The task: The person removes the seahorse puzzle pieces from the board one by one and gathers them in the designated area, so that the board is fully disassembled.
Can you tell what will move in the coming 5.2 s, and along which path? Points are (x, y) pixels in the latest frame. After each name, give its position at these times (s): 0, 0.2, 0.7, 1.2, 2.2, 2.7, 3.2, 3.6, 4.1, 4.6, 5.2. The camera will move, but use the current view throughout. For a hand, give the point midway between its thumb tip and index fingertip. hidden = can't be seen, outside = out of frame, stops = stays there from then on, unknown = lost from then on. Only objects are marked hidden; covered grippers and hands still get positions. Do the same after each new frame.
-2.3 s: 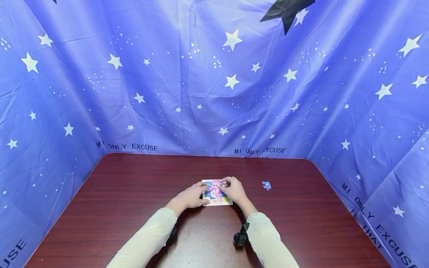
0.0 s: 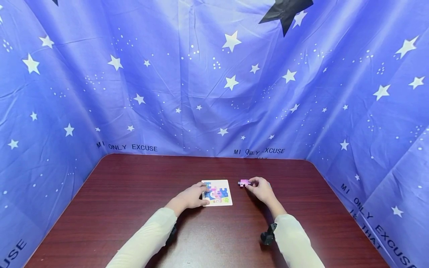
pink puzzle piece: (244, 182) (247, 183) (250, 183) stops
right hand: (251, 185) (254, 186) (258, 186) (261, 187) (260, 187) (260, 187) (259, 187) (258, 186) (253, 186) (239, 186) (223, 186)

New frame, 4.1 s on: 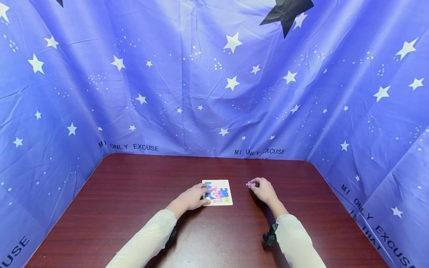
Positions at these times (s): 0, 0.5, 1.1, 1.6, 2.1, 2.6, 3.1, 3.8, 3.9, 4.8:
right hand: (253, 186) (240, 186) (224, 186) (218, 187) (216, 188) stops

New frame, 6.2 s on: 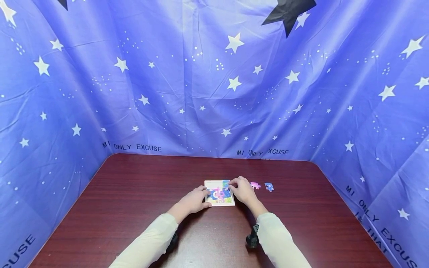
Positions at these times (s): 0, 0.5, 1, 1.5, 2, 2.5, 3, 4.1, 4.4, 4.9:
blue and green puzzle piece: (227, 184) (231, 184) (236, 185) (239, 185) stops
right hand: (232, 187) (237, 188) (242, 188) (244, 188) stops

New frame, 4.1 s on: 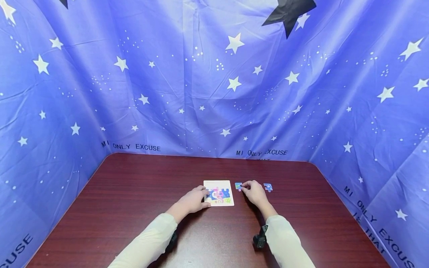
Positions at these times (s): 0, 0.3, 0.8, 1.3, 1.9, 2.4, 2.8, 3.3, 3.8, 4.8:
right hand: (245, 189) (245, 189) (244, 189) (240, 189) (234, 192) (233, 192) stops

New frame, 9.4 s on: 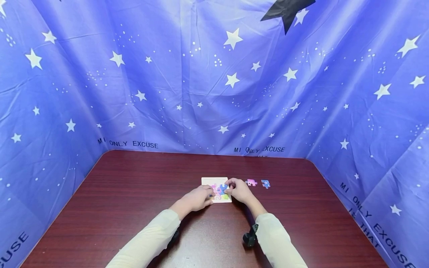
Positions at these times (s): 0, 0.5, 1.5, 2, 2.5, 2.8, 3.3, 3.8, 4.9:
blue puzzle piece with pink tab: (223, 189) (223, 189) (223, 189) (224, 187) (226, 186) (229, 185) (235, 185) (241, 186) (254, 189)
right hand: (228, 189) (228, 189) (228, 188) (229, 186) (232, 185) (235, 185) (241, 185) (248, 186) (261, 188)

